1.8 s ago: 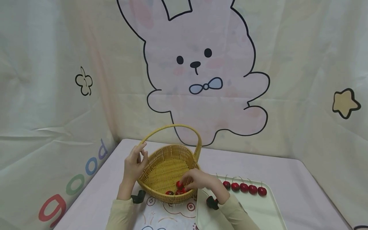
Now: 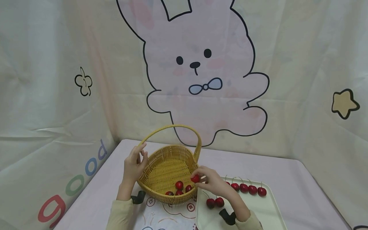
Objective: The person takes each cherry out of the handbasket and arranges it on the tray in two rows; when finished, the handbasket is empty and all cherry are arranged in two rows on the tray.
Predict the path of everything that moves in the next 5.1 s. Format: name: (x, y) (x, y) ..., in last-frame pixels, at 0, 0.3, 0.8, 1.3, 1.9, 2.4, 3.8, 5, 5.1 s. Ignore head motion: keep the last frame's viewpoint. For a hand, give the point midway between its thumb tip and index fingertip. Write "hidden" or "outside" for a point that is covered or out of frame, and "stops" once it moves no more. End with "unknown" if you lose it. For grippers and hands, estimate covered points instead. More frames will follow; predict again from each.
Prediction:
red cherry: (196, 179) (202, 180) (215, 185) (225, 192) (228, 201) (228, 202) hidden hidden hidden
right hand: (196, 182) (203, 183) (215, 189) (226, 196) (229, 203) (229, 205) (201, 182) (180, 185) (179, 186)

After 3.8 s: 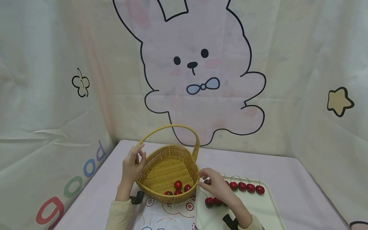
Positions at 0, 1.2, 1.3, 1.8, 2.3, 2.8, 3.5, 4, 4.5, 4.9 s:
red cherry: (178, 185) (178, 185) (178, 185) (177, 185) (177, 179) (182, 177) (197, 174) (210, 178) (223, 184) (231, 190)
right hand: (200, 181) (179, 185) (178, 186) (177, 187) (176, 182) (180, 180) (197, 177) (209, 181) (222, 186) (231, 192)

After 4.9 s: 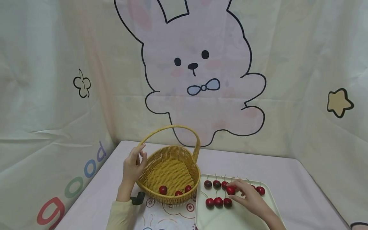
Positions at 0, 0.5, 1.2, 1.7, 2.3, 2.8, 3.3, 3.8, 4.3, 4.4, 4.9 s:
red cherry: (231, 190) (237, 198) (238, 205) stops
right hand: (231, 193) (237, 201) (237, 204) (236, 201) (216, 188) (194, 184) (181, 184) (169, 186) (163, 189) stops

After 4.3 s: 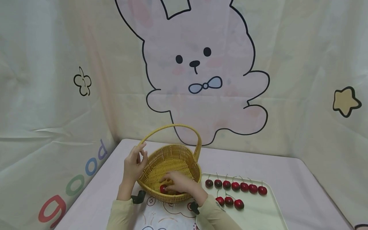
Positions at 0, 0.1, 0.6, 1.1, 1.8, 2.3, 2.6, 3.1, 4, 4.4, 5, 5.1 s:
dark red cherry: (164, 189) (164, 188) (164, 185) (164, 178) (175, 177) (186, 182) (192, 182) (203, 183) (227, 188) (237, 195) (248, 201) (248, 203)
right hand: (164, 188) (163, 189) (163, 187) (164, 181) (175, 179) (186, 184) (192, 185) (204, 186) (228, 190) (239, 197) (249, 205) (249, 206)

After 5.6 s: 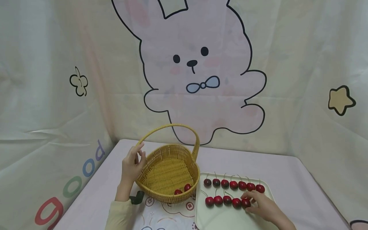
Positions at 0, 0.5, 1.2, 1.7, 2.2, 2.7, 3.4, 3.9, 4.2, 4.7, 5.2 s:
red cherry: (178, 192) (178, 192) (178, 192) (178, 192) (178, 192) (178, 192) (176, 190) (174, 188) (173, 187) (172, 183) (176, 180)
right hand: (246, 206) (247, 205) (232, 194) (209, 190) (187, 186) (176, 188) (175, 194) (173, 193) (171, 190) (171, 184) (175, 181)

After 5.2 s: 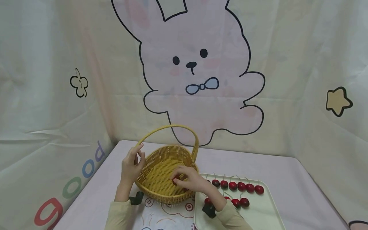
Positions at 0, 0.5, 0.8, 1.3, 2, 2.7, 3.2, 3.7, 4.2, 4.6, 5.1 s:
red cherry: (175, 181) (181, 179) (187, 179) (198, 180) (215, 186) (234, 192) (246, 197) (256, 203) (255, 206) stops
right hand: (174, 182) (179, 182) (185, 182) (197, 183) (215, 189) (233, 195) (247, 200) (255, 205) (256, 209) (254, 207) (253, 204)

